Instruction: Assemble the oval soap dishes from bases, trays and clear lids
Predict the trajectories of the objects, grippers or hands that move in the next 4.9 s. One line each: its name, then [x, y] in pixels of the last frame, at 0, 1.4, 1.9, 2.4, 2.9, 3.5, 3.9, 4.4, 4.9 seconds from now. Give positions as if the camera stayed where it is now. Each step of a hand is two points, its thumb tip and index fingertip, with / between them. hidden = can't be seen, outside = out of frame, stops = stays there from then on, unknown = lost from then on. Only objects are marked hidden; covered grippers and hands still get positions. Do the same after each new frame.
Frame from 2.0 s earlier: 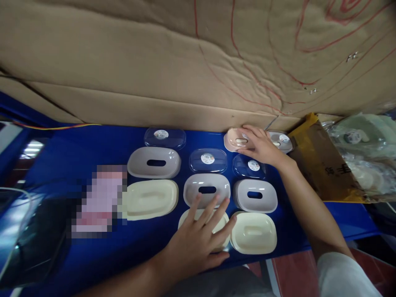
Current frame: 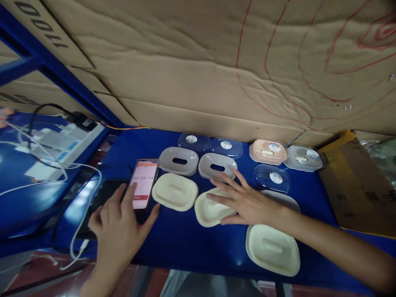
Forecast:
cream soap dish base: [215, 207] [209, 190] stops
clear lid with sticker: [269, 149] [269, 149] [269, 149] [269, 149] [269, 149] [262, 149] [259, 156] [266, 149] [260, 151]
peach slotted tray: [268, 153] [268, 153] [268, 153] [268, 153] [268, 153] [261, 153] [258, 161] [242, 186] [243, 189]
cream soap dish base: [267, 153] [267, 153] [267, 153] [267, 153] [267, 153] [262, 153] [259, 160] [244, 185] [245, 189]
left hand: [159, 202]/[142, 180] [186, 213]/[193, 191] [186, 201]/[186, 180] [163, 168]/[150, 153] [270, 258]/[280, 246] [246, 221]/[259, 215] [247, 207]/[233, 167] [251, 207]/[237, 170] [251, 213]/[233, 169]
right hand: [222, 217]/[208, 190] [262, 228]/[252, 204] [239, 235]/[232, 210] [262, 215]/[256, 194] [271, 160]/[271, 143] [261, 161]/[262, 143] [261, 176]/[264, 146] [262, 158]/[265, 138] [258, 162]/[258, 148]

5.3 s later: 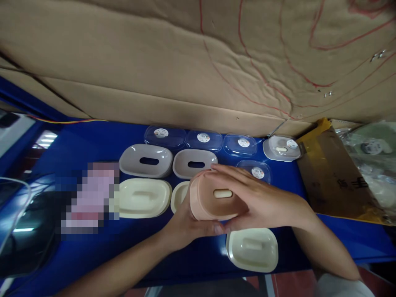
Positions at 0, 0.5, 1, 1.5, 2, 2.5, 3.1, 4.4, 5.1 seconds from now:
cream soap dish base: [252, 247] [252, 247] [252, 247] [252, 247] [252, 247] [252, 247] [252, 247] [252, 247] [226, 281]
grey slotted tray: [257, 208] [257, 208] [257, 208] [257, 208] [257, 208] [257, 208] [257, 208] [257, 208] [240, 231]
clear lid with sticker: [254, 172] [260, 173] [282, 178] stops
peach slotted tray: [220, 195] [216, 192] [222, 198] [224, 197] [219, 196] [217, 192] [243, 167] [241, 169] [241, 169]
cream soap dish base: [223, 194] [218, 192] [224, 197] [226, 197] [220, 196] [219, 193] [206, 188] [242, 184] [264, 193]
left hand: [227, 230]/[214, 169] [225, 221]/[209, 166] [228, 238]/[211, 167] [222, 237]/[212, 168] [222, 227]/[203, 164] [217, 215]/[210, 169] [212, 206]/[198, 162] [238, 226]/[224, 179] [224, 286]/[234, 268]
right hand: [226, 235]/[204, 175] [255, 165]/[250, 164] [232, 234]/[214, 171] [234, 232]/[218, 173] [223, 227]/[213, 171] [221, 216]/[213, 175] [246, 185]/[239, 155] [251, 216]/[240, 167] [266, 212]/[263, 186]

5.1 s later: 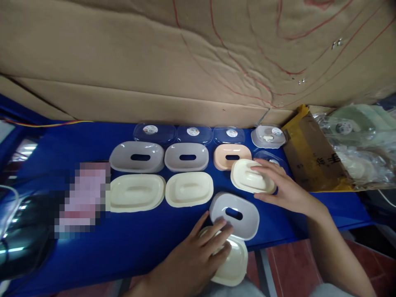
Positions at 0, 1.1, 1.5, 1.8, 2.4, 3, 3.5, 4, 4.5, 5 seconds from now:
cream soap dish base: [223, 258] [217, 261] [216, 252] [214, 243] [212, 237] [212, 237] [212, 236] stops
grey slotted tray: [234, 214] [232, 226] [226, 211] [219, 203] [210, 197] stops
clear lid with sticker: [270, 161] [268, 168] [274, 169] [275, 167] [270, 172] stops
cream soap dish base: [252, 177] [238, 183] stops
clear lid with sticker: [269, 135] [269, 135] [269, 135] [269, 135] [260, 138] [236, 150] [231, 153] [261, 152] [284, 228] [277, 214]
grey slotted tray: [268, 139] [268, 139] [268, 139] [268, 139] [259, 141] [235, 154] [230, 156] [258, 155] [282, 228] [275, 215]
cream soap dish base: [267, 139] [267, 139] [267, 139] [267, 139] [261, 142] [236, 153] [231, 156] [259, 155] [282, 227] [274, 213]
left hand: [221, 263]/[229, 247] [217, 276]/[222, 258] [214, 258]/[220, 244] [214, 248]/[218, 233] [209, 238]/[213, 228] [208, 236]/[213, 225] [207, 234]/[213, 225] [207, 235]/[212, 225] [208, 232]/[212, 222] [208, 232]/[211, 221]
right hand: [256, 194]/[251, 170] [269, 186]/[266, 174] [266, 181]/[270, 161] [272, 169]/[272, 150] [258, 153]/[263, 125] [239, 170]/[233, 132] [233, 176]/[227, 137] [257, 173]/[266, 134] [285, 246]/[287, 212] [292, 204]/[282, 183]

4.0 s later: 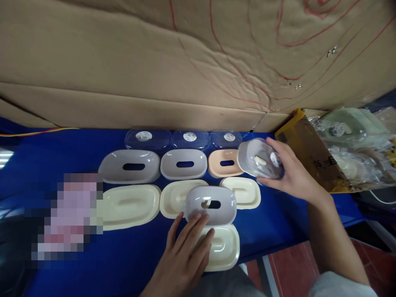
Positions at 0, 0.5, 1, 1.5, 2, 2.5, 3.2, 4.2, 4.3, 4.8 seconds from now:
cream soap dish base: [215, 247] [216, 245] [215, 245] [214, 247] [214, 247] [212, 246] [212, 243] [269, 179] [267, 184] [270, 188]
grey slotted tray: [210, 205] [209, 204] [208, 204] [210, 205] [209, 205] [251, 171] [262, 161] stops
clear lid with sticker: [277, 183] [277, 183] [277, 183] [256, 141] stops
clear lid with sticker: [262, 158] [285, 232] [279, 219] [279, 219] [279, 219] [279, 219] [279, 219] [286, 226] [295, 230] [307, 238]
grey slotted tray: [260, 161] [283, 232] [277, 220] [277, 220] [277, 220] [277, 220] [277, 220] [282, 227] [291, 230] [303, 238]
cream soap dish base: [260, 161] [284, 231] [276, 218] [276, 218] [276, 218] [276, 218] [276, 218] [284, 225] [293, 229] [302, 237]
left hand: [210, 247]/[214, 235] [211, 244]/[214, 232] [210, 243]/[214, 232] [210, 243]/[214, 231] [211, 245]/[214, 233] [207, 243]/[215, 231] [223, 264]/[219, 240] [277, 193]/[275, 182] [277, 200]/[274, 188] [280, 202]/[275, 191]
right hand: [258, 179]/[266, 139] [287, 250]/[288, 215] [293, 208]/[282, 187] [261, 157]/[258, 148] [225, 234]/[211, 190] [255, 192]/[255, 156] [271, 175]/[269, 153] [292, 242]/[280, 209] [302, 247]/[290, 211] [305, 255]/[300, 214]

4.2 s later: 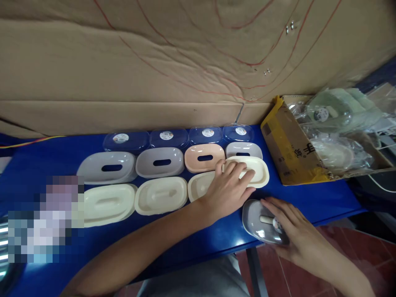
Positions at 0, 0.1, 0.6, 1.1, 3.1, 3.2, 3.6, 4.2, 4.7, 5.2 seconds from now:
cream soap dish base: [246, 172] [245, 179] [251, 182] stops
clear lid with sticker: [267, 220] [278, 224] [291, 233] [280, 233] [165, 246] [155, 250] [98, 215] [64, 149] [75, 150] [75, 150]
grey slotted tray: [265, 222] [276, 225] [288, 233] [276, 234] [164, 249] [164, 249] [160, 246] [170, 240] [153, 250] [141, 264]
cream soap dish base: [267, 220] [277, 224] [287, 232] [274, 237] [163, 245] [163, 245] [158, 242] [168, 239] [152, 248] [141, 261]
left hand: [253, 187]/[252, 176] [255, 194]/[252, 182] [260, 197]/[257, 185] [237, 251]/[246, 205] [152, 286]/[151, 224] [149, 286]/[148, 225] [149, 277]/[137, 228] [162, 281]/[153, 224] outside/[136, 230] outside/[133, 232]
right hand: [276, 237]/[262, 204] [288, 242]/[273, 206] [290, 250]/[285, 208] [285, 252]/[273, 206] [178, 280]/[155, 226] [172, 284]/[149, 220] [109, 243]/[63, 189] [62, 170]/[58, 136] [27, 181]/[23, 153] outside/[116, 245]

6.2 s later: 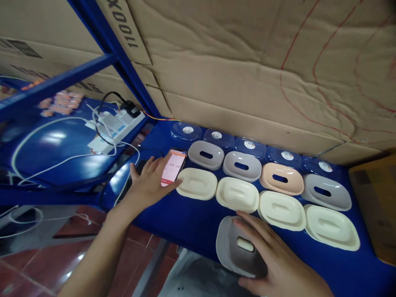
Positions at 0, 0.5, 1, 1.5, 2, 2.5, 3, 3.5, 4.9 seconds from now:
grey slotted tray: [243, 246] [241, 247] [240, 245] [240, 245] [235, 231] [183, 211] [170, 145] [161, 139] [177, 148]
cream soap dish base: [245, 245] [242, 245] [239, 244] [239, 244] [235, 231] [168, 220] [188, 232] [192, 230] hidden
smartphone with pink screen: [173, 168] [171, 170] [169, 167] [142, 180] [136, 179] stops
left hand: [180, 179]/[171, 155] [186, 160]/[172, 144] [183, 158]/[166, 138] [159, 163]/[137, 147] [193, 232]/[194, 175] [163, 229]/[180, 190] [175, 271]/[182, 198] [181, 265]/[185, 199] unknown
right hand: [248, 279]/[233, 222] [244, 283]/[230, 226] [242, 277]/[226, 227] [241, 273]/[226, 226] [228, 265]/[233, 204] [170, 239]/[175, 190] [171, 162]/[166, 139] [160, 153]/[160, 131] [192, 193]/[185, 178]

